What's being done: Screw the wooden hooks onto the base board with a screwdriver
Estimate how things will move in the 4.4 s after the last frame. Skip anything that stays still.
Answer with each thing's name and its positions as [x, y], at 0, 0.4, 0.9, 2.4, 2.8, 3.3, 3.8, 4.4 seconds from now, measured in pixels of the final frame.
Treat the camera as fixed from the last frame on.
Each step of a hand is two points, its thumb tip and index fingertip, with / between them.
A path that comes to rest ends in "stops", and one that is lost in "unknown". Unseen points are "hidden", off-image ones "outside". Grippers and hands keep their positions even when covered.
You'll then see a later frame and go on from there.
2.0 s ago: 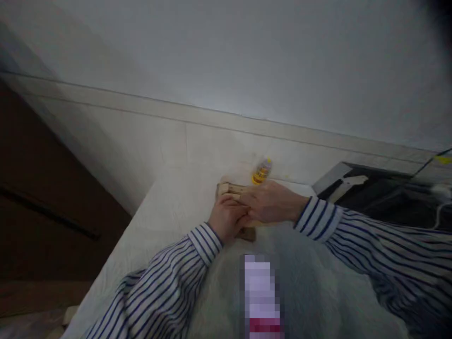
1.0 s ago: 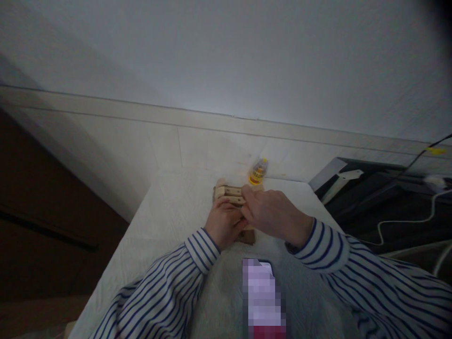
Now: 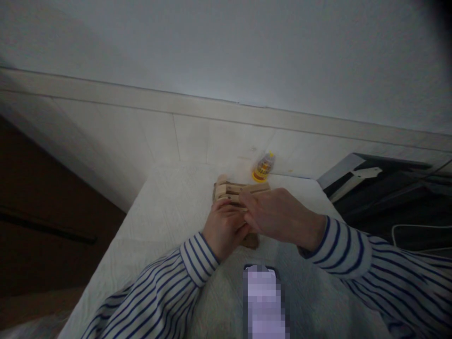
left hand: [253, 225]/[251, 226] [258, 225]/[254, 225] [261, 224]/[259, 227] [258, 226]/[258, 225] [260, 227]/[258, 229] [257, 222]/[258, 225] [260, 224]/[260, 225] [257, 215]/[261, 197]
right hand: [245, 209]/[243, 202] [250, 205]/[250, 198] [255, 228]/[252, 207] [255, 210]/[253, 199] [251, 231]/[247, 213] [251, 212]/[250, 205] [262, 206]/[259, 201] [262, 207]/[257, 206]

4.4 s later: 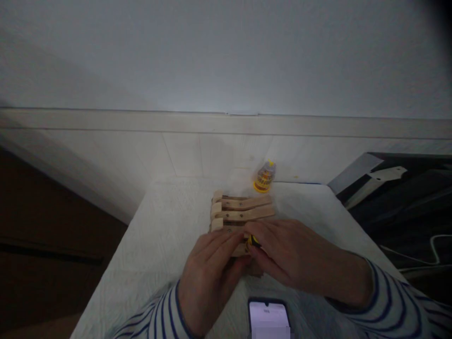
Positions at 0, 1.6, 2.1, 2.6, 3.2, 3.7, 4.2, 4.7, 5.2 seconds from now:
yellow and black screwdriver: [252, 242] hidden hidden [249, 228] [258, 244] [265, 243] [271, 249] [267, 243] [269, 246]
left hand: [247, 260]/[250, 236] [219, 236]/[219, 219] [214, 233]/[219, 220] [212, 240]/[216, 224] [256, 253]/[257, 232] [257, 255]/[267, 243] [263, 257]/[264, 252] [260, 252]/[269, 254] [260, 259]/[267, 248]

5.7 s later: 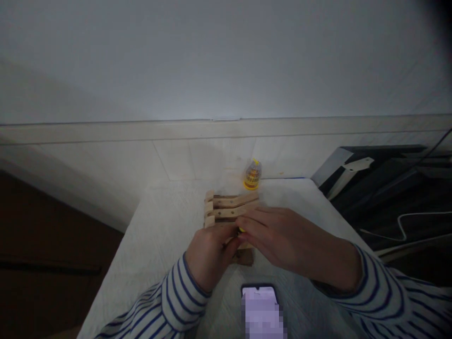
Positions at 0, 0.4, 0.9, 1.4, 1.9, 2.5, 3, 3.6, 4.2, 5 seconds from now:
left hand: [238, 239]/[245, 236] [239, 243]/[250, 228] [238, 243]/[243, 240] [238, 241]/[247, 239] [240, 244]/[248, 240] [241, 258]/[248, 259] [242, 250]/[246, 253] [244, 253]/[250, 260] [239, 251]/[242, 260] [240, 255]/[242, 269]
right hand: [245, 238]/[244, 238] [243, 242]/[243, 242] [244, 247]/[232, 233] [243, 243]/[237, 236] [244, 245]/[239, 240] [235, 270]/[237, 255] [231, 242]/[228, 228] [238, 260]/[234, 242] [231, 243]/[228, 222] unknown

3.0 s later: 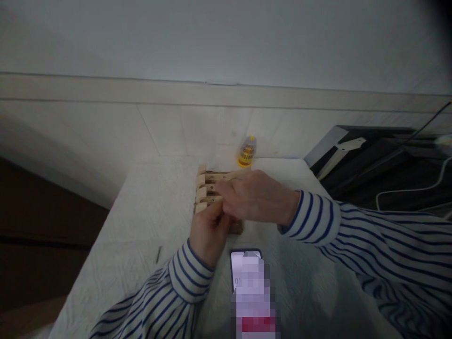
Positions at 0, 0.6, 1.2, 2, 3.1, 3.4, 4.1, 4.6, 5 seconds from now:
left hand: [230, 212]/[235, 215] [233, 212]/[238, 219] [227, 213]/[231, 221] [228, 212]/[229, 227] [226, 211]/[229, 223] [225, 212]/[227, 223] [224, 211]/[228, 218] [222, 212]/[228, 219] [226, 223]/[230, 224]
right hand: [219, 200]/[217, 189] [226, 214]/[222, 199] [220, 201]/[218, 184] unknown

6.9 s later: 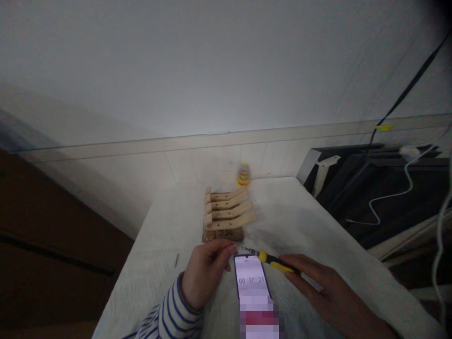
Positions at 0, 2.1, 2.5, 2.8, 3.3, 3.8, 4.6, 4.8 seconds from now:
yellow and black screwdriver: [274, 263] hidden [255, 239] [255, 239] hidden hidden hidden hidden
small metal screw: [177, 260] [186, 270] [201, 256] [215, 243] [232, 226] [226, 221] hidden hidden
left hand: [234, 248]/[238, 255] [180, 269]/[185, 268] [209, 271]/[214, 272] [211, 258]/[213, 258] [198, 228]/[195, 221] [199, 222]/[200, 213] [200, 218]/[204, 209] [200, 218]/[204, 209]

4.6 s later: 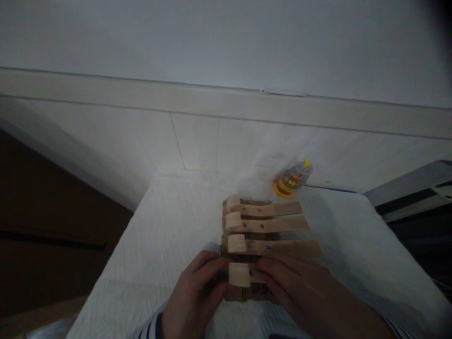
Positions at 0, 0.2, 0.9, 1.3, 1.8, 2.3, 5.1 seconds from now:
left hand: [226, 284]/[237, 265] [226, 285]/[237, 266] [225, 286]/[236, 268] [225, 287]/[236, 268] [226, 292]/[235, 274] [225, 292]/[235, 272] [226, 327]/[233, 287]
right hand: [269, 276]/[256, 275] [270, 277]/[255, 279] [264, 283]/[251, 282] [263, 285]/[253, 288] [263, 292]/[249, 290] [257, 293]/[247, 290] outside

